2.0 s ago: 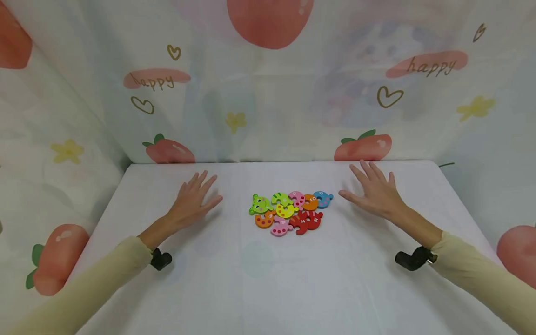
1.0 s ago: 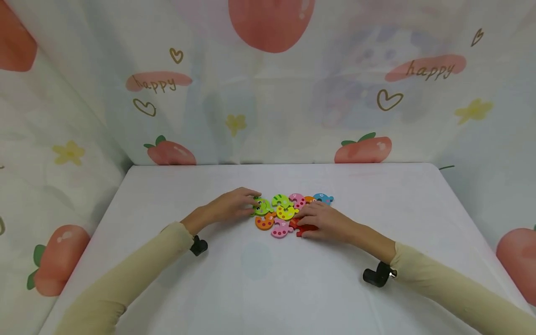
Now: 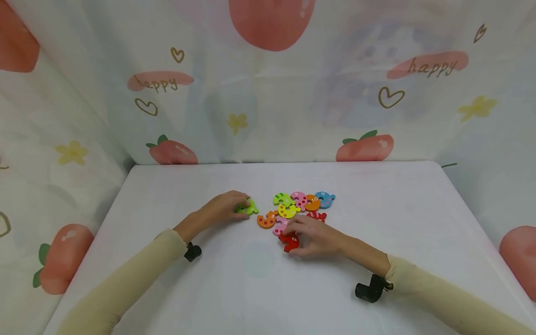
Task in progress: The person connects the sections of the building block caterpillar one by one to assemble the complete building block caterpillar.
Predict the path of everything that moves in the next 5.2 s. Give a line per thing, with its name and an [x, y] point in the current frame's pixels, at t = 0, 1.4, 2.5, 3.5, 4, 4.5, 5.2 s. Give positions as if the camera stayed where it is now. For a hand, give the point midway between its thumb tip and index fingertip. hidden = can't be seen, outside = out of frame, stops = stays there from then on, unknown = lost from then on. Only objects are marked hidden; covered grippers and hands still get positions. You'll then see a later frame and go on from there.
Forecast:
green caterpillar head block: [246, 207] [258, 231] [259, 231] [256, 232] [256, 232] [256, 230] [253, 228]
red caterpillar block number 2: [290, 242] [276, 228] [274, 230] [269, 234] [267, 236] [267, 236] [262, 230]
orange dotted caterpillar block: [266, 221] [266, 221] [266, 221] [266, 221] [266, 221] [262, 208] [270, 203]
left hand: [259, 212] [273, 235] [273, 237] [269, 239] [269, 238] [273, 241] [272, 232]
right hand: [297, 245] [281, 232] [278, 234] [273, 237] [277, 216] [273, 214] [281, 208]

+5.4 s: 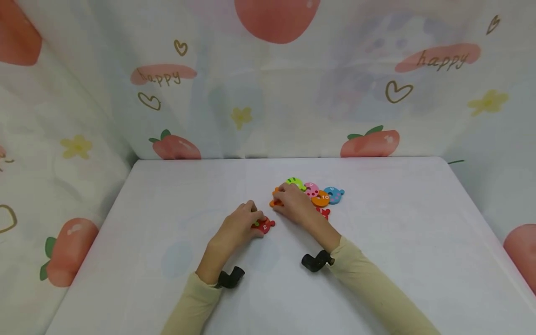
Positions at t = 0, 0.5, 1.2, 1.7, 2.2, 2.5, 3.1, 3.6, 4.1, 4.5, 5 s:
green caterpillar head block: [255, 223] [252, 222] [243, 220] [240, 219] [239, 220] [239, 220] [233, 207] [234, 201] stops
red caterpillar block number 2: [265, 225] [262, 225] [252, 223] [249, 222] [249, 223] [249, 222] [245, 220] [242, 218] stops
orange dotted caterpillar block: [276, 200] [276, 201] [265, 221] [260, 221] [259, 222] [260, 222] [261, 219] [252, 220] stops
pink dotted caterpillar block: [294, 213] [294, 213] [294, 213] [294, 213] [294, 213] [294, 213] [294, 213] [294, 213] [289, 219] [287, 216] [272, 211]
left hand: [275, 228] [271, 228] [263, 225] [261, 223] [261, 224] [261, 224] [269, 222] [260, 222] [258, 220] [257, 220] [257, 214]
right hand: [283, 205] [283, 208] [271, 220] [265, 220] [266, 221] [269, 222] [324, 211] [303, 215] [294, 223] [293, 224] [278, 212]

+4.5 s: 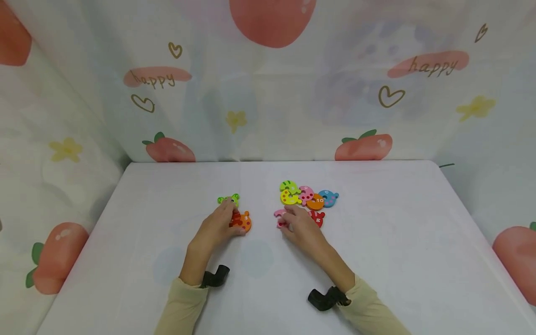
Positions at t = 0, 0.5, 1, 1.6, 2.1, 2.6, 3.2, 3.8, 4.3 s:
pink dotted caterpillar block: [281, 219] [267, 213] [250, 211] [249, 210] [248, 211] [252, 212] stops
right hand: [288, 227] [273, 215] [256, 211] [256, 212] [257, 215] [298, 202] [328, 194] [299, 184] [296, 185]

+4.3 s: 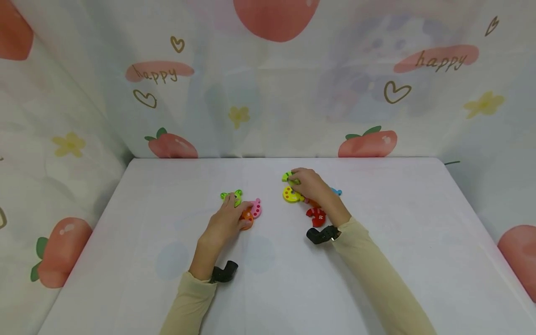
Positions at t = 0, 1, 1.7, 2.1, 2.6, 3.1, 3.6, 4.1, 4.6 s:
green striped caterpillar block: [291, 178] [290, 179] [264, 196] [261, 197] stops
right hand: [299, 182] [298, 183] [270, 200] [266, 201] [266, 201] [267, 201] [266, 201] [266, 202] [304, 200]

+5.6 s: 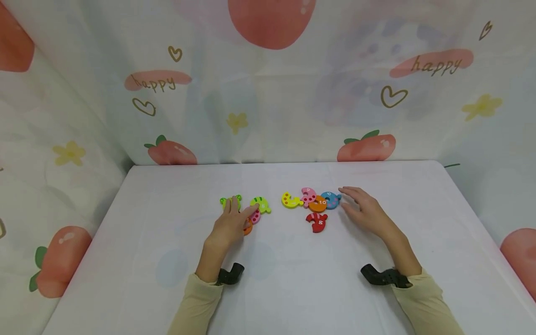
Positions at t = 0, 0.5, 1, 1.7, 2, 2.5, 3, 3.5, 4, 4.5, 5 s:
blue caterpillar block: [331, 200] [331, 200] [331, 200] [331, 200] [330, 200] [336, 200] [290, 200] [268, 207] [267, 207] stops
right hand: [350, 197] [337, 192] [318, 193] [329, 193] [340, 200] [342, 200] [297, 201] [276, 206] [275, 207] [274, 209] [277, 213]

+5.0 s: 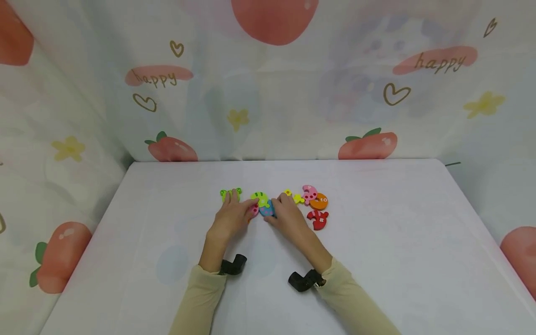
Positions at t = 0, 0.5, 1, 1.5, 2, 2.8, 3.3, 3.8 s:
yellow dotted caterpillar block: [294, 197] [294, 197] [294, 197] [294, 197] [294, 197] [288, 197] [285, 215] [272, 213]
right hand: [278, 210] [312, 202] [338, 195] [339, 197] [339, 198] [293, 198] [289, 215] [280, 213]

